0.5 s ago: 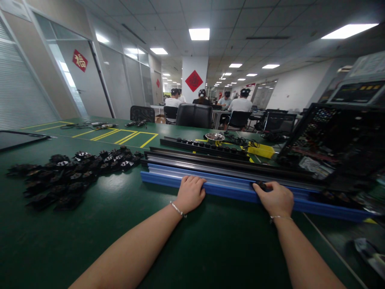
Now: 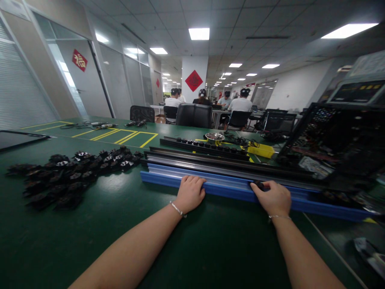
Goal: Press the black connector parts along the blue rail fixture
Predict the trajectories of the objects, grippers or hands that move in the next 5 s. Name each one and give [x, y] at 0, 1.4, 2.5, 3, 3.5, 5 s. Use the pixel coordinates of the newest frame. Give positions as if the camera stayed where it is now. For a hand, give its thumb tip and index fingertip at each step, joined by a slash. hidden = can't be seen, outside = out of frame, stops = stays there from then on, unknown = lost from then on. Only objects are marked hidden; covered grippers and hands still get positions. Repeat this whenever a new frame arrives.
black connector part: [261, 185] [252, 184] [248, 183] [246, 183] [244, 182] [238, 181]
right hand: [252, 183]/[262, 188] [244, 182]/[253, 187] [241, 182]/[249, 186] [239, 182]/[248, 186] [236, 181]/[245, 185] [232, 180]/[240, 184]

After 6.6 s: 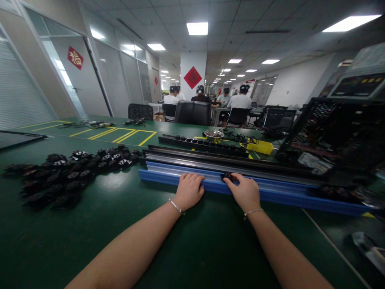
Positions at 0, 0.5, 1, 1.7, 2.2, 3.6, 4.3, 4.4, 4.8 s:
black connector part: [227, 177] [227, 176] [226, 177] [220, 176] [217, 176] [207, 175] [206, 174] stops
right hand: [226, 178]/[230, 176] [226, 178]/[230, 176] [226, 177]/[229, 176] [225, 179]/[224, 176] [225, 180]/[221, 175] [218, 188]/[210, 178] [215, 188]/[208, 178] stops

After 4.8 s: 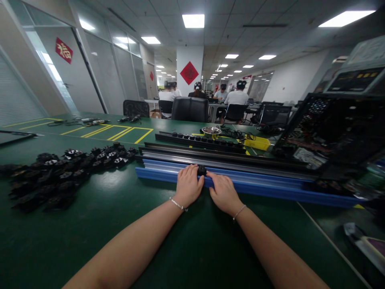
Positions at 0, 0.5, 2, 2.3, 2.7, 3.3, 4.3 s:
black connector part: [202, 171] [199, 171] [190, 168] [190, 168] [186, 167] [182, 166] [173, 165]
left hand: [202, 176]/[200, 168] [201, 174]/[197, 167] [192, 171]/[189, 167] [191, 171]/[188, 167] [187, 170]/[185, 166] [184, 169]/[182, 166] [176, 167]/[173, 165]

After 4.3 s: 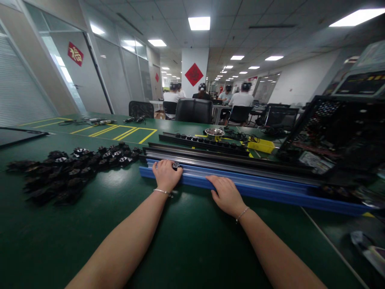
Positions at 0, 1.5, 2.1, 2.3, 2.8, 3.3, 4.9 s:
black connector part: [176, 165] [163, 163] [159, 162] [157, 161] [154, 160] [154, 161] [131, 158]
left hand: [178, 167]/[175, 166] [166, 165]/[164, 163] [162, 164]/[160, 161] [160, 163]/[159, 161] [156, 162]/[156, 159] [155, 162]/[155, 159] [137, 159]/[136, 159]

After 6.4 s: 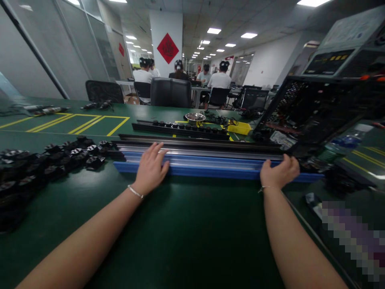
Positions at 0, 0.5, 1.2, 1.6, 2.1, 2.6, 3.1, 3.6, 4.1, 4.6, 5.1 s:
black connector part: hidden [288, 166] [280, 165] [273, 164] [257, 162] [253, 161] [243, 161] [238, 161] [233, 161] [228, 162] [222, 162]
left hand: [168, 163]/[168, 152] [187, 166]/[185, 170] [185, 165]/[184, 170] [185, 165]/[184, 169] [184, 164]/[183, 170] [184, 164]/[184, 169] [184, 164]/[184, 169] [184, 164]/[184, 169] [184, 164]/[184, 168] [184, 164]/[184, 169] [184, 164]/[184, 163]
right hand: [269, 161]/[283, 155] [279, 167]/[292, 162] [273, 164]/[281, 161] [265, 163]/[271, 161] [251, 160]/[253, 158] [247, 160]/[249, 158] [237, 159]/[240, 157] [231, 159]/[234, 158] [225, 159]/[228, 159] [222, 161]/[223, 158] [214, 162]/[218, 157]

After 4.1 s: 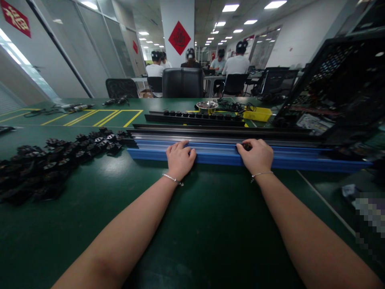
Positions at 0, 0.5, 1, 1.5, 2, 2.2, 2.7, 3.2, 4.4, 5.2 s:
black connector part: [247, 146] [242, 147] [235, 147] [233, 147] [232, 147] [229, 148] [223, 147] [209, 147] [200, 147] [194, 146]
left hand: [193, 149]/[194, 155] [193, 150]/[194, 155] [193, 150]/[193, 149] [198, 152]/[200, 146] [205, 161]/[209, 143] [207, 166]/[214, 146] [207, 167]/[216, 147] [207, 165]/[215, 147] [210, 159]/[208, 147] [207, 157]/[202, 146]
right hand: [238, 144]/[242, 145] [234, 147]/[236, 144] [226, 148]/[230, 143] [225, 148]/[229, 143] [225, 148]/[228, 141] [223, 148]/[226, 142] [221, 149]/[225, 145] [216, 155]/[214, 151] [220, 157]/[214, 149] [219, 158]/[217, 153]

